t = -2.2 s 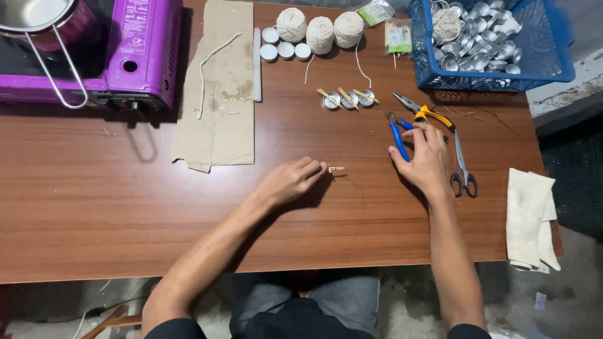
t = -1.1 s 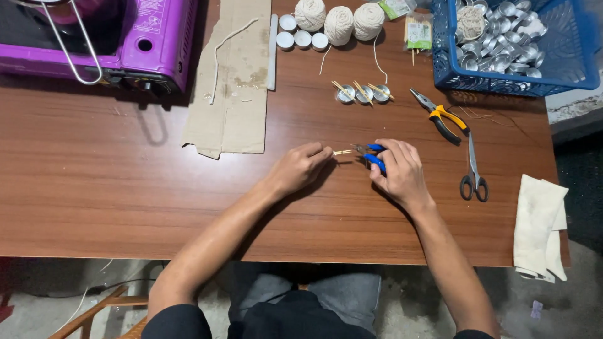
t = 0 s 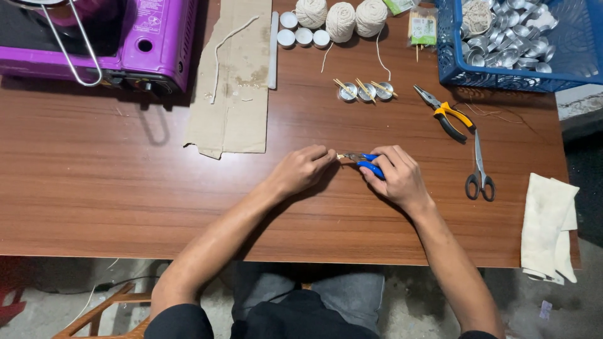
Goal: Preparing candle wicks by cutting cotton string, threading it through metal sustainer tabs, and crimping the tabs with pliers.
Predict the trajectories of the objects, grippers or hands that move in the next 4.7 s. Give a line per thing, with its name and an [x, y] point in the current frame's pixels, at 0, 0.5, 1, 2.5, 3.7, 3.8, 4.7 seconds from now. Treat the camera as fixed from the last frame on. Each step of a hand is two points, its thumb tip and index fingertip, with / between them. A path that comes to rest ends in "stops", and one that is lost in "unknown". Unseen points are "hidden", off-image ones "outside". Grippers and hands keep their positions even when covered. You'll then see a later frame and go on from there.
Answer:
blue-handled flush cutters: [366, 162] [365, 164] [368, 165] [366, 164] [400, 140] stops
wire-bound pair of toothpicks: [341, 156] [342, 159] [343, 161] [343, 160] [335, 140] stops
left hand: [330, 162]/[333, 159] [331, 163]/[336, 160] [333, 163]/[335, 162] [332, 167]/[335, 162] [324, 148]/[328, 147] [324, 148]/[328, 148] [325, 152]/[327, 152]
right hand: [361, 167]/[376, 168] [363, 168]/[377, 171] [365, 169]/[376, 167] [365, 170]/[380, 169] [394, 151]/[401, 138] [389, 155]/[402, 140] [433, 140]/[432, 135]

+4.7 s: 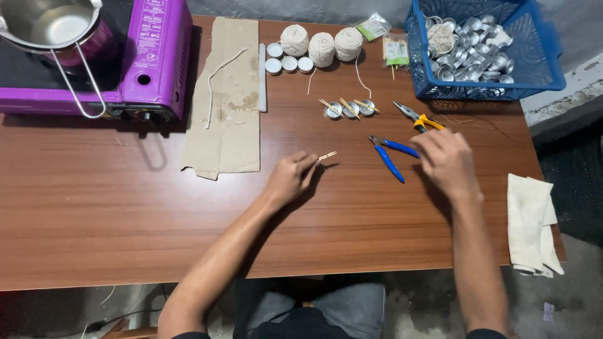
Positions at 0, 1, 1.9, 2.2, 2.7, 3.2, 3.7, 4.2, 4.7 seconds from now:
wire-bound pair of toothpicks: [326, 156] [329, 159] [334, 165] stops
left hand: [317, 164]/[319, 164] [320, 166]/[321, 167] [324, 173]/[327, 164] [323, 171]/[325, 162] [324, 169]/[322, 171] [323, 172]/[327, 170] [323, 168]/[324, 173] [321, 170]/[320, 180] [319, 169]/[318, 178]
right hand: [415, 147]/[414, 142] [377, 140]/[372, 137] [339, 162]/[342, 166] [338, 163]/[344, 167] [336, 164]/[334, 157] [333, 168]/[331, 162] [333, 167]/[331, 166] [335, 169]/[331, 166] [364, 155]/[366, 144]

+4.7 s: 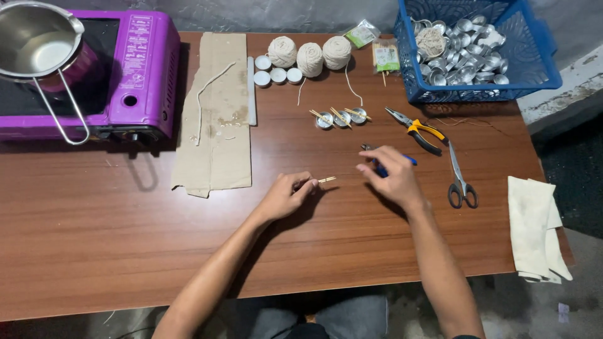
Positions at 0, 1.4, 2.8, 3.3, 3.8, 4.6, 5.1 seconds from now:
yellow and black long-nose pliers: [414, 126] [450, 116] [368, 172] [361, 178] stops
right hand: [358, 167]/[359, 155] [464, 119]/[454, 129] [360, 187]/[376, 179] [355, 189]/[372, 186] [357, 190]/[374, 186] stops

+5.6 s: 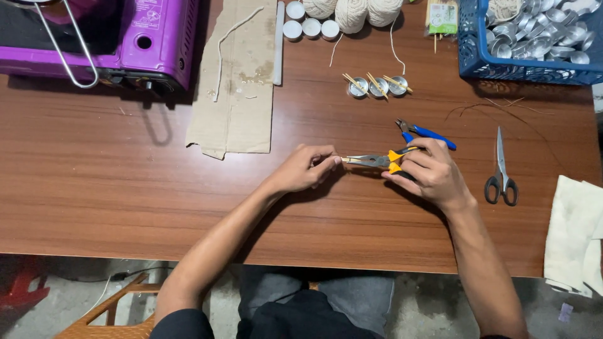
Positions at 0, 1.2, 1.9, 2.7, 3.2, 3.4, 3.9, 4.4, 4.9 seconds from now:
yellow and black long-nose pliers: [392, 162] [390, 163] [389, 164] [381, 194] [371, 191] [370, 191] [368, 189] stops
right hand: [385, 172]/[405, 172] [385, 173]/[403, 172] [384, 175]/[403, 174] [387, 204]/[370, 202] [372, 202]/[360, 200] [370, 201]/[358, 201] [368, 200]/[358, 204] stops

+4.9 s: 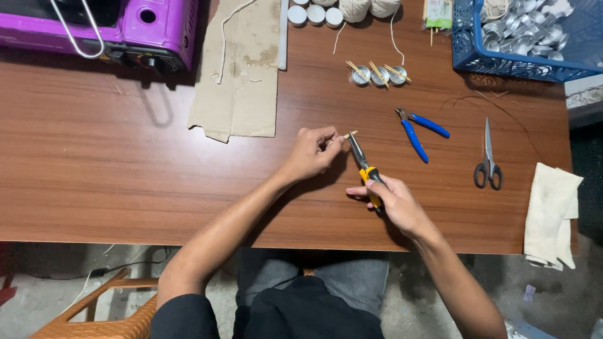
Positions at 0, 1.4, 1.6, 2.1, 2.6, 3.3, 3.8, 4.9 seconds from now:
yellow and black long-nose pliers: [367, 171] [368, 171] [367, 173] [366, 171] [365, 171] [361, 169] [364, 171] [383, 162]
right hand: [367, 182]/[356, 186] [367, 182]/[359, 193] [369, 184]/[361, 196] [368, 181]/[363, 196] [366, 179]/[361, 197] [364, 178]/[354, 187] [368, 180]/[355, 183] [389, 170]/[381, 188]

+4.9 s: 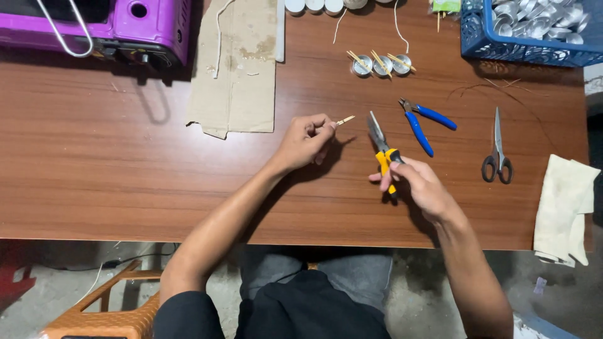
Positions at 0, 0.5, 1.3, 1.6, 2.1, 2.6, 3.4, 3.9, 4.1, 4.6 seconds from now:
yellow and black long-nose pliers: [386, 154] [404, 128] [369, 131] [369, 134] [371, 132] [377, 124] [445, 103] [423, 116] [417, 115] [442, 99]
wire-bound pair of toothpicks: [344, 121] [350, 115] [350, 142] [351, 141] [352, 140] [355, 134] [349, 122] [349, 126] [346, 122] [344, 119]
left hand: [333, 125]/[331, 142] [335, 120]/[341, 133] [342, 141]/[337, 153] [343, 139]/[339, 154] [345, 140]/[342, 153] [343, 132]/[339, 148] [336, 122]/[334, 140] [336, 125]/[336, 143] [334, 122]/[333, 139] [331, 118]/[330, 136]
right hand: [392, 163]/[384, 181] [407, 141]/[397, 152] [352, 146]/[363, 150] [353, 143]/[369, 151] [354, 140]/[370, 150] [358, 137]/[382, 150] [440, 113]/[433, 135] [405, 122]/[395, 115] [397, 121]/[398, 129] [431, 101]/[429, 108]

